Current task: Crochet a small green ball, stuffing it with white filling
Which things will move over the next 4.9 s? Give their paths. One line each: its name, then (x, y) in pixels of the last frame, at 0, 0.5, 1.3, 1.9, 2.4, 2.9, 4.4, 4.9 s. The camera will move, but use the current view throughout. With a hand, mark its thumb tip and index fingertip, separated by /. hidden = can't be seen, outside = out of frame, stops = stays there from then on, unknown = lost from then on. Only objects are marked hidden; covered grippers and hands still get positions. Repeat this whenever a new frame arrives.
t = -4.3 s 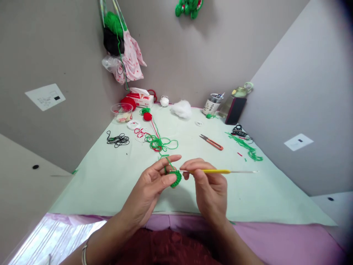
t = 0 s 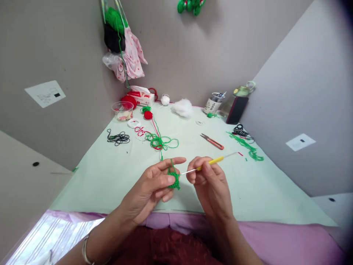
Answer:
yellow-handled crochet hook: (211, 163) (213, 164) (211, 197) (213, 189) (211, 164) (218, 166) (216, 195) (217, 167)
right hand: (204, 161)/(196, 168) (202, 162)/(193, 167) (189, 181)/(180, 176) (190, 175)/(184, 171) (199, 164)/(189, 168) (203, 166)/(192, 171) (195, 180)/(185, 176) (201, 166)/(193, 170)

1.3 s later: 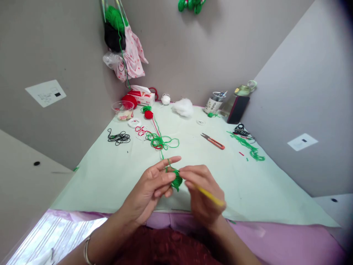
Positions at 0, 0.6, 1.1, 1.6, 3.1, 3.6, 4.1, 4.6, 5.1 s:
yellow-handled crochet hook: (211, 197) (212, 189) (211, 164) (217, 165) (216, 195) (216, 167) (215, 174) (216, 165) (201, 208)
left hand: (178, 171)/(180, 158) (178, 170)/(182, 160) (180, 178)/(181, 159) (178, 177)/(181, 159) (179, 171)/(180, 157) (181, 176)/(183, 155) (183, 181)/(182, 154) (177, 174)/(178, 156) (181, 173)/(179, 154)
right hand: (188, 180)/(179, 176) (190, 175)/(183, 171) (198, 164)/(189, 167) (203, 166)/(191, 171) (194, 180)/(184, 175) (201, 166)/(193, 170) (193, 171)/(183, 171) (202, 164)/(192, 170) (184, 183)/(175, 175)

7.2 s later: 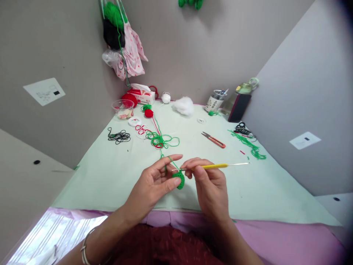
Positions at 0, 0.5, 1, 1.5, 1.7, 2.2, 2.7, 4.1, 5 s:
small green crochet piece: (179, 180) (173, 176) (171, 177) (172, 174) (180, 176) (180, 178) (184, 181) (179, 178) (178, 179)
yellow-handled crochet hook: (213, 166) (221, 176) (217, 189) (197, 218) (199, 216) (220, 169) (218, 174) (219, 178) (215, 162)
left hand: (183, 179)/(183, 156) (177, 177)/(179, 158) (176, 176)/(182, 167) (178, 174)/(182, 158) (183, 173)/(183, 154) (186, 175)/(185, 152) (186, 179)/(188, 158) (186, 174)/(183, 155) (184, 179)/(185, 158)
right hand: (193, 166)/(185, 168) (196, 173)/(185, 176) (188, 182)/(179, 182) (179, 186)/(170, 179) (183, 184)/(175, 179) (200, 167)/(191, 171) (198, 170)/(188, 174) (191, 174)/(183, 172) (203, 163)/(193, 170)

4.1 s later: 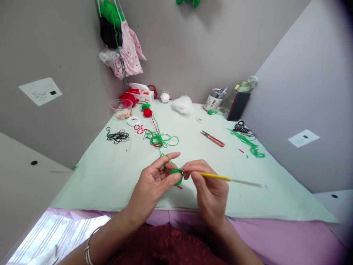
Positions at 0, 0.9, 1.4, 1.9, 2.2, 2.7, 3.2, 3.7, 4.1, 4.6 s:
small green crochet piece: (176, 177) (176, 178) (174, 174) (175, 178) (173, 178) (176, 177) (186, 183) (176, 181) (175, 178) (182, 178)
yellow-handled crochet hook: (216, 177) (213, 161) (215, 206) (218, 170) (220, 169) (219, 188) (216, 167) (218, 165) (226, 182) (200, 217)
left hand: (184, 173)/(181, 154) (182, 178)/(183, 157) (180, 173)/(179, 153) (180, 170)/(180, 153) (177, 171)/(179, 156) (179, 170)/(188, 160) (185, 181)/(187, 160) (181, 183)/(185, 161) (177, 179)/(184, 164) (187, 178)/(185, 157)
right hand: (189, 173)/(181, 171) (200, 162)/(191, 169) (186, 185)/(177, 180) (199, 167)/(190, 169) (204, 168)/(195, 172) (196, 175)/(189, 171) (199, 167)/(191, 169) (203, 165)/(194, 171) (197, 179)/(187, 180) (187, 185)/(176, 181)

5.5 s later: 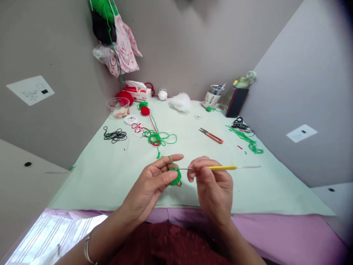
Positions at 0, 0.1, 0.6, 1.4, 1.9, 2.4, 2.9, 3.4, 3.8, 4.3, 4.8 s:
small green crochet piece: (175, 177) (177, 178) (178, 184) (172, 175) (172, 175) (176, 172) (174, 175) (178, 182) (178, 180) stops
yellow-handled crochet hook: (220, 168) (213, 171) (210, 162) (221, 206) (222, 202) (192, 215) (223, 172) (199, 212) (224, 171) (235, 175) (230, 176)
left hand: (180, 170)/(182, 158) (184, 175)/(184, 158) (184, 186)/(186, 162) (178, 175)/(180, 157) (176, 175)/(179, 159) (181, 173)/(178, 151) (177, 170)/(178, 151) (184, 172)/(185, 155) (182, 172)/(184, 156) (179, 170)/(180, 166) (181, 171)/(180, 169)
right hand: (201, 166)/(192, 168) (193, 167)/(185, 169) (199, 163)/(192, 170) (191, 188)/(181, 186) (194, 186)/(183, 185) (182, 185)/(169, 181) (202, 167)/(194, 168) (184, 179)/(178, 176) (201, 169)/(193, 169) (211, 168)/(202, 168) (204, 171)/(196, 171)

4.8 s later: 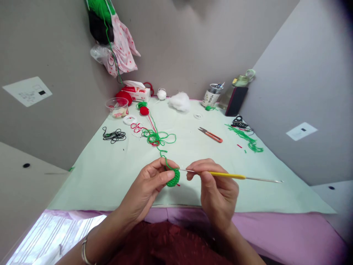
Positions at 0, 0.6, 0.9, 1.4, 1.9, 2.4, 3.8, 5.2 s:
yellow-handled crochet hook: (227, 175) (228, 175) (227, 174) (224, 166) (219, 165) (219, 166) (219, 166) (222, 173)
right hand: (202, 170)/(193, 171) (203, 171)/(194, 172) (202, 170)/(192, 173) (207, 167)/(198, 171) (205, 164)/(197, 170) (205, 167)/(197, 172) (204, 166)/(195, 171) (202, 172)/(193, 175)

